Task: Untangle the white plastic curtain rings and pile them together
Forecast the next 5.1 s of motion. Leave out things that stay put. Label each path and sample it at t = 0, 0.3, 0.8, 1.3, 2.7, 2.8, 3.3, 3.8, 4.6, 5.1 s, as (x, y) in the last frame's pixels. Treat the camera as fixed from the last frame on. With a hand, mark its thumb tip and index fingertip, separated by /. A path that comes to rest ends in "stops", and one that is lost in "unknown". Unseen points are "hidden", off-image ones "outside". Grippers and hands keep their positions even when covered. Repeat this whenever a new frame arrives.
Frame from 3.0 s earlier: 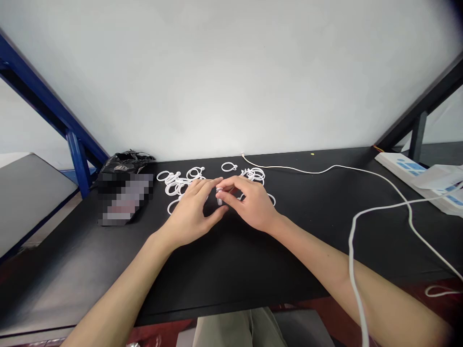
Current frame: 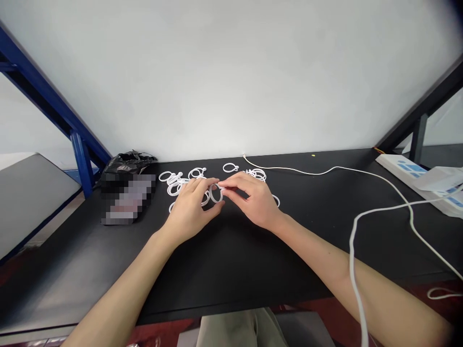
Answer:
white plastic curtain ring: (216, 193) (217, 195) (201, 185) hidden hidden hidden hidden hidden hidden hidden
white plastic curtain ring: hidden hidden hidden (246, 176) (221, 175) (218, 177) (214, 185) (214, 190) stops
left hand: (220, 201)/(220, 185) (221, 202)/(222, 186) (207, 190)/(204, 174) (200, 187)/(195, 177) (223, 191)/(221, 185) (216, 185)/(220, 179) (223, 194)/(215, 175) (217, 196)/(218, 179) (221, 199)/(220, 183) (219, 198)/(222, 181)
right hand: (225, 191)/(217, 187) (225, 191)/(223, 192) (237, 177)/(234, 170) (248, 180)/(248, 181) (227, 186)/(225, 183) (225, 189)/(222, 185) (231, 191)/(222, 183) (222, 190)/(221, 189) (223, 188)/(223, 193) (222, 189)/(222, 195)

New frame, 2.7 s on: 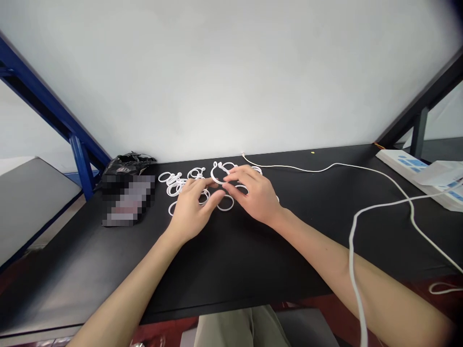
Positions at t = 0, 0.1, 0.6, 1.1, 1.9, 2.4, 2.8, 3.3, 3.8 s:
white plastic curtain ring: (219, 174) (216, 177) (212, 185) (213, 190) (214, 193) (214, 192) (191, 184) hidden hidden
white plastic curtain ring: (225, 201) (225, 201) (225, 201) (225, 201) (225, 201) (225, 201) (226, 202) (222, 186) (213, 186)
left hand: (222, 191)/(220, 184) (214, 185)/(218, 178) (221, 194)/(213, 175) (216, 196)/(217, 179) (220, 199)/(219, 183) (218, 197)/(221, 181) (199, 187)/(191, 173) (212, 188)/(211, 179) (218, 193)/(216, 178)
right hand: (225, 186)/(224, 183) (223, 188)/(220, 185) (229, 190)/(220, 182) (221, 189)/(219, 189) (221, 188)/(221, 193) (221, 189)/(221, 194) (214, 208)/(218, 190) (217, 194)/(217, 172) (222, 195)/(216, 169)

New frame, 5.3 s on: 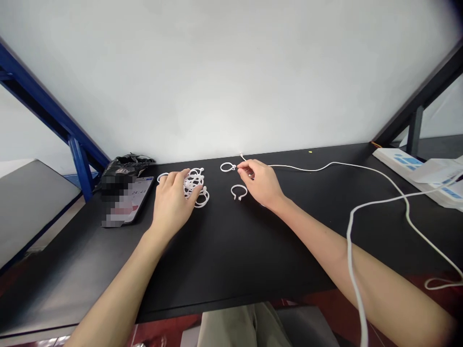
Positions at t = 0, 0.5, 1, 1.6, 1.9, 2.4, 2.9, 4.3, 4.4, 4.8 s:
white plastic curtain ring: (239, 192) (237, 192) (218, 195) (213, 193) (213, 192) (191, 183) hidden hidden hidden hidden
white plastic curtain ring: (227, 167) (227, 167) (227, 167) (227, 167) (227, 167) (227, 167) (228, 166) hidden hidden (215, 185)
left hand: (199, 185)/(191, 171) (204, 188)/(202, 180) (225, 207)/(222, 181) (219, 198)/(218, 179) (220, 199)/(219, 180) (200, 185)/(195, 173) (184, 181)/(180, 174) (225, 201)/(223, 181) (224, 201)/(223, 183) (227, 207)/(226, 189)
right hand: (241, 170)/(237, 171) (245, 195)/(230, 194) (221, 193)/(219, 189) (226, 186)/(215, 185) (226, 185)/(220, 186) (230, 185)/(232, 172) (230, 177)/(233, 163) (227, 192)/(222, 192) (227, 193)/(221, 193) (227, 195)/(221, 198)

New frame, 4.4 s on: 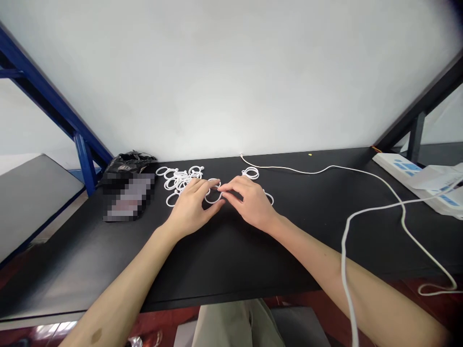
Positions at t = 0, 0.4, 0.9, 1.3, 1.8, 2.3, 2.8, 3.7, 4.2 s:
white plastic curtain ring: (213, 194) (213, 197) (216, 195) (214, 195) (188, 182) hidden hidden hidden hidden
white plastic curtain ring: (266, 200) (266, 200) (266, 200) (266, 200) (261, 202) (219, 200) (211, 196) (215, 195) (195, 184)
left hand: (222, 200)/(221, 182) (225, 206)/(224, 188) (219, 200)/(220, 185) (220, 201)/(220, 186) (196, 184)/(189, 173) (226, 210)/(224, 199) (217, 200)/(218, 186) (221, 201)/(219, 189) (201, 187)/(195, 174)
right hand: (225, 192)/(218, 192) (225, 194)/(218, 196) (226, 194)/(222, 195) (227, 194)/(222, 191) (254, 191)/(258, 191) (220, 196)/(219, 194) (225, 196)/(216, 192) (228, 190)/(221, 190) (250, 180)/(248, 180)

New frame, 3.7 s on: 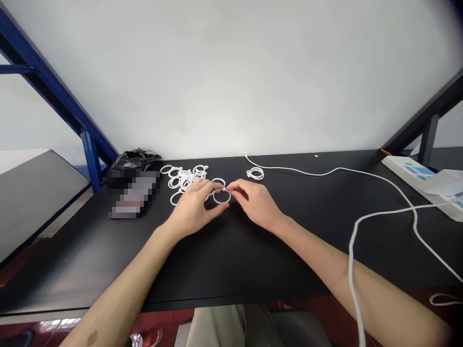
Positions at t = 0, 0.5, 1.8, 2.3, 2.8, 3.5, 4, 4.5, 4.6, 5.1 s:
white plastic curtain ring: (221, 196) (200, 184) hidden hidden hidden hidden hidden hidden hidden hidden
white plastic curtain ring: (255, 172) (254, 175) (230, 188) (225, 188) (223, 190) (194, 180) hidden hidden hidden hidden
white plastic curtain ring: (257, 175) (255, 179) (233, 198) (233, 198) (233, 198) (232, 198) (230, 185) (223, 192) stops
left hand: (225, 202)/(224, 189) (205, 187)/(200, 173) (225, 197)/(232, 189) (227, 197)/(222, 183) (225, 198)/(224, 183) (200, 181)/(192, 169) (224, 197)/(219, 177) (226, 200)/(224, 184) (223, 199)/(222, 183) (227, 203)/(225, 187)
right hand: (232, 191)/(226, 191) (255, 181)/(253, 181) (224, 200)/(229, 190) (232, 198)/(223, 178) (236, 188)/(227, 186) (228, 206)/(227, 195) (230, 190)/(230, 175) (225, 197)/(222, 184) (228, 194)/(223, 185) (234, 190)/(227, 192)

